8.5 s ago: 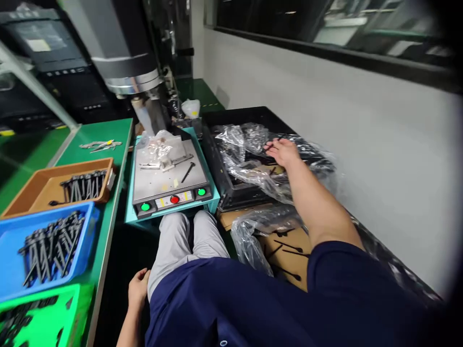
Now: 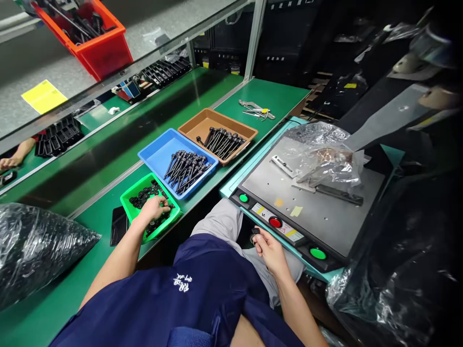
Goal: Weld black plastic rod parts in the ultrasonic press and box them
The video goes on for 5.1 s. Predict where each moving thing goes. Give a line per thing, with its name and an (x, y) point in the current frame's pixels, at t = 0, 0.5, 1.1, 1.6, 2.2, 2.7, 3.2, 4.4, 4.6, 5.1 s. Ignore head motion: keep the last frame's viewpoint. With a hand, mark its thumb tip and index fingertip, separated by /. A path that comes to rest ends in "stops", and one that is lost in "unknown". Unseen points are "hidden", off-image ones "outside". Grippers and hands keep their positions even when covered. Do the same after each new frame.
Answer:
black plastic rod: (258, 239) (247, 236) (286, 238) (295, 238) (328, 228) (309, 201) (308, 173) (319, 163) (323, 166) (323, 166)
small black plastic cap: hidden (200, 201) (287, 224) (293, 221) (333, 219) (325, 190) (321, 163) hidden hidden hidden
clear plastic film: (324, 156) (324, 156) (324, 156) (324, 156) (324, 156) (326, 148) (334, 138) (332, 138) (337, 142) (339, 150)
left hand: (169, 208)/(166, 208) (200, 203)/(200, 196) (285, 233)/(286, 223) (294, 229)/(293, 217) (318, 230)/(343, 217) (314, 156)/(323, 153) (336, 143)/(345, 142) (324, 144)/(329, 144) (319, 145)/(326, 144) (276, 160)/(288, 141)
right hand: (255, 233)/(253, 226) (243, 234)/(245, 231) (284, 230)/(280, 227) (292, 228)/(286, 226) (327, 222)/(333, 208) (316, 192)/(322, 190) (319, 164)/(322, 159) (332, 144)/(341, 148) (344, 149)/(348, 154) (355, 235)/(352, 234)

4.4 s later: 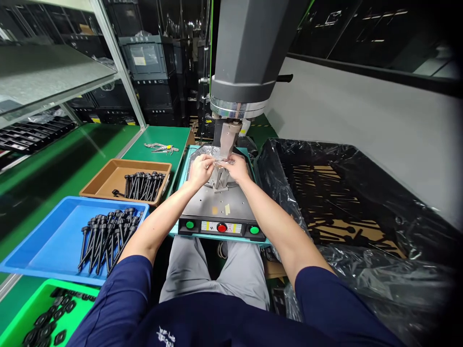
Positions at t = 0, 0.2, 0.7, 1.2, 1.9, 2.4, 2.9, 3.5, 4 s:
black plastic rod: (219, 175) (222, 177) (222, 177) (222, 177) (222, 177) (222, 177) (222, 177) (220, 175) (239, 200)
left hand: (214, 163)/(217, 162) (212, 165)/(215, 163) (195, 184)/(195, 168) (191, 223)/(190, 227) (206, 205)/(205, 208) (213, 176)/(217, 165) (217, 169)/(219, 168) (217, 163)/(218, 161) (227, 202)/(227, 196)
right hand: (218, 162)/(223, 162) (224, 162)/(228, 164) (259, 210)/(258, 210) (254, 229)/(258, 234) (246, 235)/(248, 242) (234, 206)/(234, 208) (227, 185)/(226, 178) (223, 161)/(223, 162) (251, 187)/(245, 186)

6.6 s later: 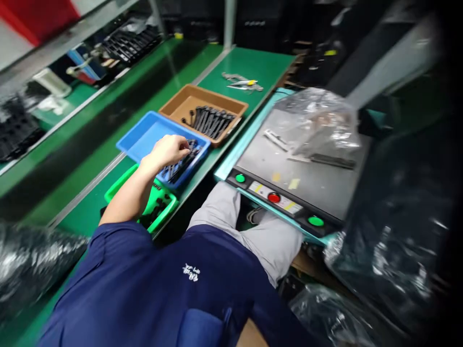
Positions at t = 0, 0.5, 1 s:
black plastic rod: hidden (284, 235) (261, 232)
left hand: (187, 152)/(188, 150) (163, 208)/(162, 203) (156, 209)/(157, 206)

